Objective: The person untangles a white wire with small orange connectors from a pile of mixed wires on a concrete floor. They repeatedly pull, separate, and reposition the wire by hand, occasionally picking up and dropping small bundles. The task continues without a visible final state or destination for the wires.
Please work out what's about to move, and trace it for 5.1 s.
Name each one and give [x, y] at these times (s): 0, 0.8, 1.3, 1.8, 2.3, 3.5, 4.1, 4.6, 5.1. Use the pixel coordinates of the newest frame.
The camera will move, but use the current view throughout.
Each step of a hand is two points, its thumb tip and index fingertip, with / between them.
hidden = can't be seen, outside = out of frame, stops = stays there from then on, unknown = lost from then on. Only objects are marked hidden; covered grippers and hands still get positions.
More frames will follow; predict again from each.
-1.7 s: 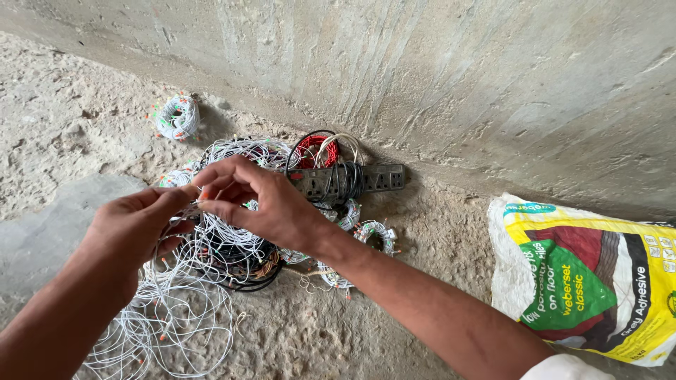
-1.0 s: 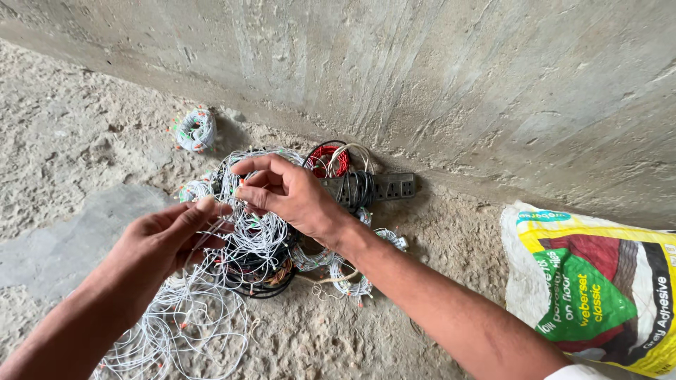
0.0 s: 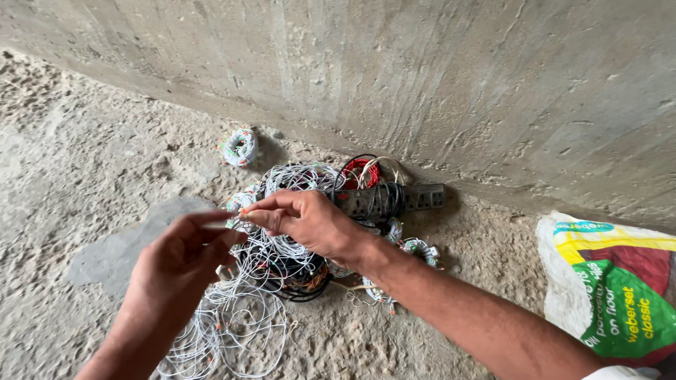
white wire with small orange connectors: [254, 251] [234, 267] [238, 271] [236, 275] [236, 277] [238, 279] [241, 277] [246, 280] [252, 270]
left hand: [230, 244]/[232, 220] [219, 257]/[225, 266] [206, 253]/[219, 260] [204, 248]/[220, 244] [217, 250]/[227, 249] [218, 238]/[238, 247] [209, 232]/[221, 242] [212, 237]/[224, 249] [223, 240]/[240, 245]
right hand: [256, 219]/[245, 215] [240, 234]/[239, 224] [243, 229]/[235, 237] [236, 252]/[238, 240] [241, 247]/[241, 239] [238, 248]/[240, 234] [239, 233]/[242, 202] [240, 251]/[236, 233] [239, 238]/[240, 229]

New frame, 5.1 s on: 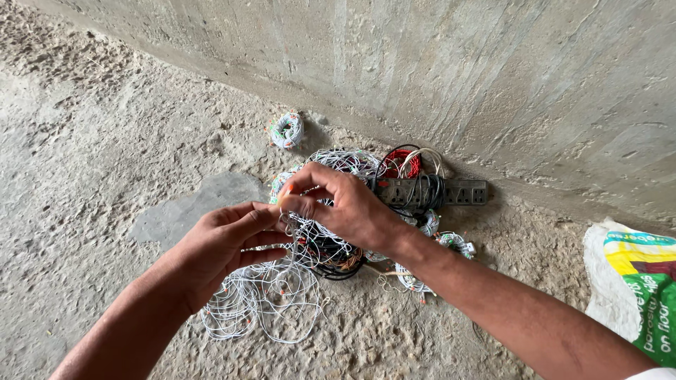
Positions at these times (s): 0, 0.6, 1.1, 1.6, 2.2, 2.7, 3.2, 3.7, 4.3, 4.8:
white wire with small orange connectors: [296, 241] [302, 229] [297, 235] [296, 236] [296, 233] [296, 237] [294, 238] [297, 235] [302, 227] [299, 237]
left hand: [270, 210]/[284, 217] [277, 216]/[281, 219] [275, 225]/[278, 230] [270, 222]/[272, 220] [267, 225]/[265, 216] [275, 230]/[273, 210] [278, 222]/[270, 207] [271, 210]/[280, 222] [257, 202]/[272, 212] [262, 210]/[275, 225]
right hand: [291, 206]/[288, 201] [299, 184]/[300, 177] [293, 203]/[284, 196] [295, 207]/[286, 193] [292, 204]/[279, 195] [289, 207]/[280, 196] [292, 201]/[278, 190] [290, 201]/[276, 186] [310, 180]/[298, 170] [294, 210]/[293, 209]

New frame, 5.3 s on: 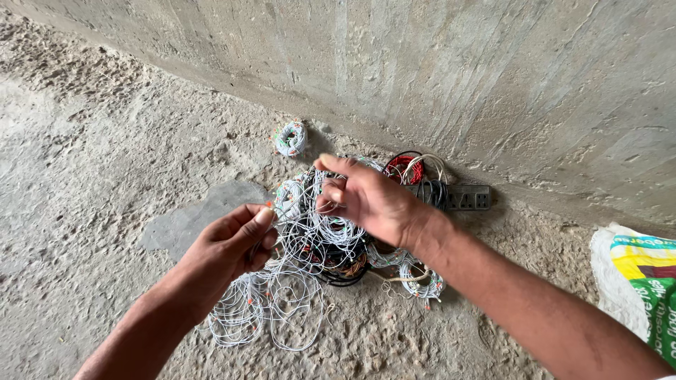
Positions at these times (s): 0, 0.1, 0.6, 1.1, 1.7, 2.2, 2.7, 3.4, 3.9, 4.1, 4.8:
white wire with small orange connectors: [306, 227] [307, 232] [307, 233] [295, 235] [298, 237] [302, 237] [292, 248] [297, 241] [303, 244] [303, 243] [309, 232]
left hand: [266, 213]/[278, 226] [261, 213]/[273, 227] [252, 210]/[267, 215] [250, 216]/[261, 219] [256, 212]/[267, 223] [250, 212]/[266, 220] [250, 211]/[263, 218] [255, 211]/[268, 219] [271, 221]/[283, 229] [264, 217]/[278, 226] [252, 201]/[264, 211]
right hand: [316, 168]/[310, 176] [310, 197]/[303, 191] [321, 205]/[307, 210] [303, 205]/[292, 186] [295, 210]/[293, 207] [298, 208]/[300, 215] [298, 220]/[293, 231] [291, 208]/[289, 216] [296, 212]/[295, 231] [293, 214]/[289, 235] [311, 194]/[310, 220]

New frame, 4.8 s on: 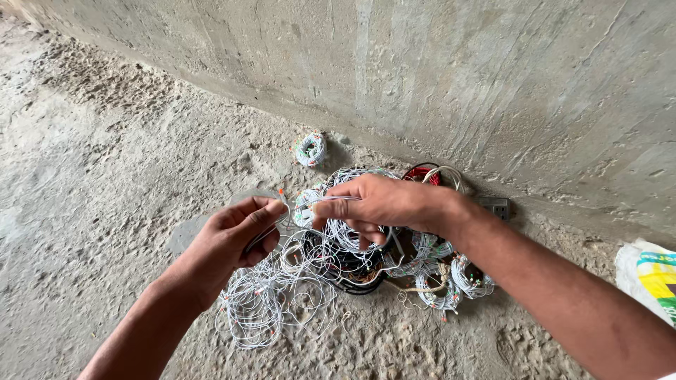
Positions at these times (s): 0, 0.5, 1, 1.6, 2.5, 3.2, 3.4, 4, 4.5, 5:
white wire with small orange connectors: [327, 237] [325, 239] [346, 218] [337, 249] [347, 229] [349, 222] [347, 228] [349, 216] [346, 214] [351, 225]
left hand: [275, 206]/[285, 216] [283, 205]/[291, 215] [269, 213]/[276, 224] [282, 221]/[289, 233] [271, 219]/[280, 227] [257, 225]/[269, 235] [262, 221]/[275, 230] [293, 248]/[303, 250] [256, 230]/[262, 232] [262, 209]/[245, 158]
right hand: [330, 200]/[329, 226] [320, 200]/[326, 228] [375, 150]/[364, 170] [307, 234]/[296, 216] [312, 197]/[314, 194] [361, 135]/[354, 153] [337, 158]/[331, 175] [362, 94]/[346, 105] [376, 86]/[365, 73] [258, 161]/[258, 195]

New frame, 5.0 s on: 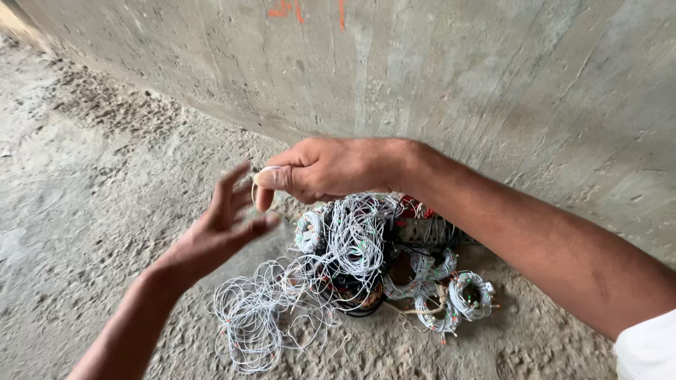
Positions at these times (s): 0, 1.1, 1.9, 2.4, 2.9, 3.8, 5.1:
white wire with small orange connectors: [354, 237] [353, 229] [354, 227] [354, 230] [347, 243] [347, 249] [349, 232]
left hand: [270, 224]/[255, 176] [269, 163]/[282, 165] [274, 241]/[282, 248] [264, 215]/[279, 221] [287, 239]/[291, 241] [287, 216]/[293, 216] [288, 269]/[276, 218]
right hand: [269, 178]/[268, 210] [361, 136]/[355, 169] [380, 90]/[369, 116] [375, 127]/[362, 111] [302, 186]/[292, 197] [303, 204]/[287, 189] [337, 139]/[332, 173]

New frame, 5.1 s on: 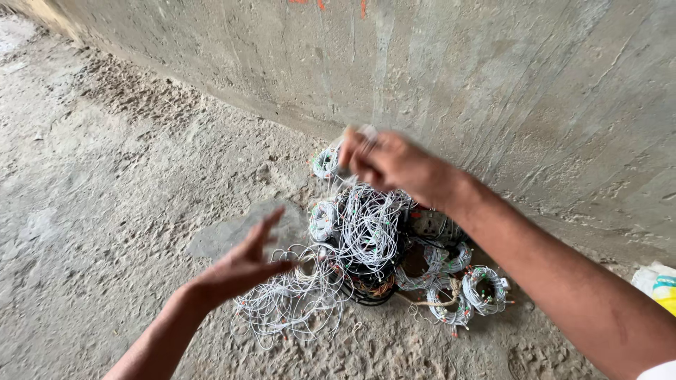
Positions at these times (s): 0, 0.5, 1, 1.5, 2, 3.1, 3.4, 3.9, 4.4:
white wire with small orange connectors: [364, 227] [366, 224] [365, 220] [355, 255] [362, 220] [367, 215] [367, 220] [367, 216] [364, 228]
left hand: [300, 261]/[290, 211] [291, 207]/[306, 209] [271, 239]/[281, 244] [331, 218]/[326, 223] [294, 243]/[301, 229] [296, 237]/[297, 232] [300, 228]/[302, 224] [310, 274]/[318, 262] [317, 219]/[312, 212]
right hand: [356, 132]/[349, 167] [361, 135]/[360, 170] [410, 101]/[390, 102] [311, 190]/[308, 184] [369, 123]/[348, 133] [395, 107]/[374, 109] [374, 117]/[351, 125] [420, 77]/[399, 73] [345, 126]/[321, 136]

